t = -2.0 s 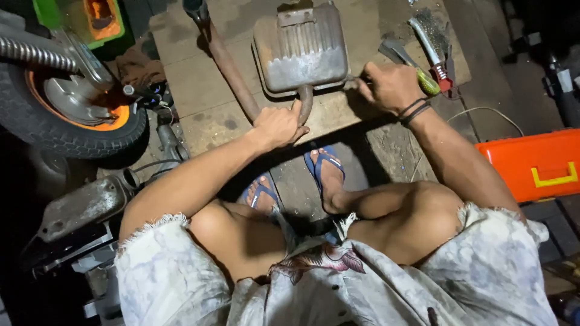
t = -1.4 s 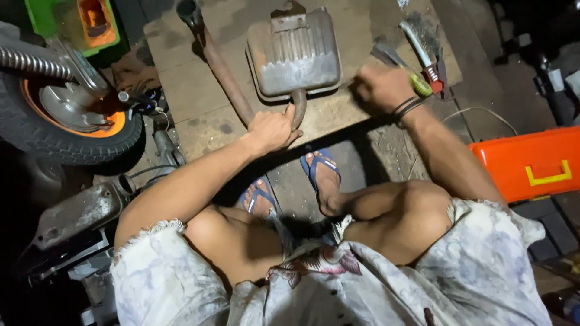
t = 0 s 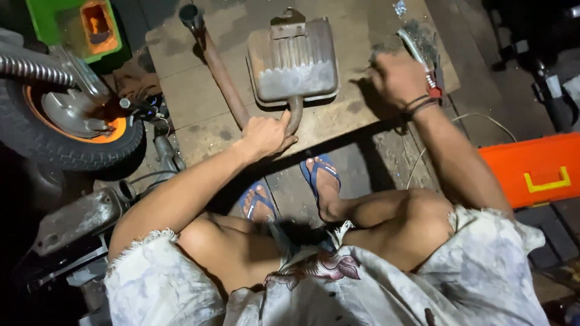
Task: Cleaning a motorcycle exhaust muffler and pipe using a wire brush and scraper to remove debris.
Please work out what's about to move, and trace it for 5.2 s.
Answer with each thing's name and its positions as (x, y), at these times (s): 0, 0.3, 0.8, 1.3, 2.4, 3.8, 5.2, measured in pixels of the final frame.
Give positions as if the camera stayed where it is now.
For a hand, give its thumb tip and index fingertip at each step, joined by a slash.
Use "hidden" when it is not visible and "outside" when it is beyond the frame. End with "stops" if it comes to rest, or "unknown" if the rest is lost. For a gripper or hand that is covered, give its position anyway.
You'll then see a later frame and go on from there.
rusty exhaust muffler with curved pipe: (292, 65) (296, 66) (294, 67) (294, 66) (299, 66) (289, 51) (290, 52)
small metal wire end brush: (372, 69) (337, 100) (356, 72) (342, 95) (359, 74) (340, 73) (333, 69)
left hand: (294, 136)/(281, 115) (287, 135)/(277, 116) (286, 136)/(278, 114) (286, 138)/(278, 120) (271, 116)/(254, 96) (261, 126)/(255, 93) (278, 120)/(272, 117)
right hand: (372, 70)/(382, 67) (344, 97)/(353, 91) (360, 71)/(364, 65) (350, 93)/(354, 86) (362, 78)/(375, 77) (344, 81)/(346, 71) (335, 71)/(337, 63)

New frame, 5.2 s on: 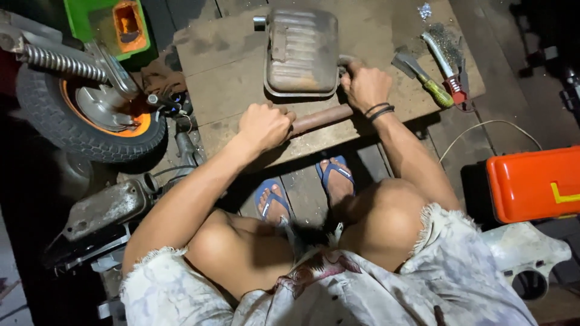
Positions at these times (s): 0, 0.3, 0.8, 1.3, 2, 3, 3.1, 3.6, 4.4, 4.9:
small metal wire end brush: (345, 72) (344, 72) (342, 72) (347, 62) (343, 60) (398, 78) (399, 81) (402, 90) stops
dark metal scraper: (464, 78) (464, 78) (464, 78) (464, 78) (464, 78) (464, 78) (464, 78) (466, 81) (468, 85) (383, 50)
left hand: (288, 123)/(282, 120) (289, 131)/(285, 122) (287, 130)/(284, 121) (287, 127)/(284, 123) (287, 123)/(281, 119) (289, 130)/(279, 121) (290, 131)/(278, 121) (321, 120)/(311, 109) (339, 124)/(338, 109) (311, 126)/(314, 104)
right hand: (348, 74)/(350, 66) (345, 76)/(354, 77) (341, 76)/(351, 76) (347, 67)/(352, 69) (345, 66)/(353, 67) (399, 83)/(408, 79) (394, 88)/(407, 79) (423, 81)/(437, 80) (475, 79)/(483, 82) (371, 52)/(377, 68)

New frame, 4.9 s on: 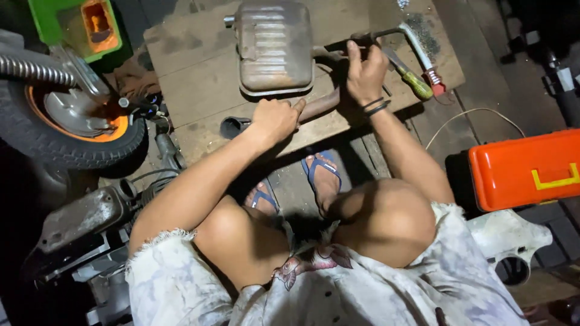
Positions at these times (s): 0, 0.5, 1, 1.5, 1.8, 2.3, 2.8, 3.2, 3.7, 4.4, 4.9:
dark metal scraper: (362, 40) (348, 45) (346, 49) (343, 51) (346, 52) (339, 50) (346, 53) (343, 54) (342, 53) (374, 50) (368, 53)
right hand: (351, 43)/(359, 59) (339, 48)/(346, 62) (338, 51)/(341, 46) (336, 52)/(338, 53) (340, 54)/(343, 50) (334, 56)/(337, 53) (338, 55)/(341, 51) (335, 56)/(340, 57) (335, 56)/(338, 53) (362, 48)/(366, 49) (358, 53)/(362, 49)

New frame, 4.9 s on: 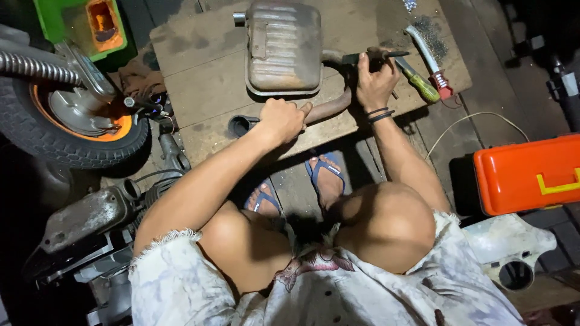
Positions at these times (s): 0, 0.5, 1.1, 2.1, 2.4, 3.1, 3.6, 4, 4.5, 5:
dark metal scraper: (374, 55) (354, 55) (354, 55) (350, 55) (347, 58) (351, 59) (349, 53) (395, 41) (433, 69) (466, 65)
right hand: (364, 54)/(368, 51) (343, 55)/(344, 54) (342, 55)/(345, 53) (340, 56)/(342, 54) (337, 60)/(339, 59) (342, 59)/(344, 56) (339, 54)/(340, 54) (397, 57)/(407, 51) (439, 78)/(449, 80) (472, 64)/(476, 63)

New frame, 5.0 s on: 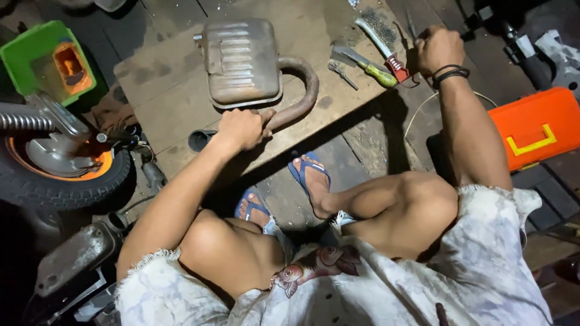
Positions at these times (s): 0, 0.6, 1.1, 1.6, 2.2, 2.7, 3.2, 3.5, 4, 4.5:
small metal wire end brush: (343, 74) (333, 72) (279, 60) (271, 60) (275, 71) (278, 73) (278, 72) (272, 63) (276, 71) (273, 62)
dark metal scraper: (416, 43) (396, 61) stops
right hand: (423, 41)/(426, 40) (340, 81)/(354, 69) (300, 61)/(303, 63) (285, 60)/(293, 57) (290, 75)/(286, 59) (291, 77)/(293, 65) (290, 76)/(300, 72) (288, 68)/(293, 63) (292, 70)/(298, 66) (290, 60)/(292, 55)

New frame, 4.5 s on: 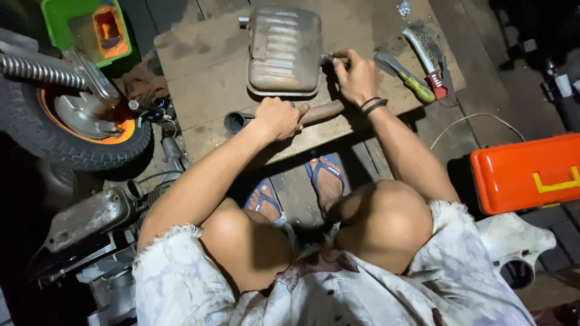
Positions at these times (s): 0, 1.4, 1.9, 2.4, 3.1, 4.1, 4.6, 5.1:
right hand: (339, 61)/(341, 56) (333, 70)/(341, 74) (333, 66)/(335, 63) (331, 62)/(337, 57) (338, 54)/(342, 53) (336, 66)/(340, 64) (333, 66)/(340, 61) (334, 55)/(340, 55)

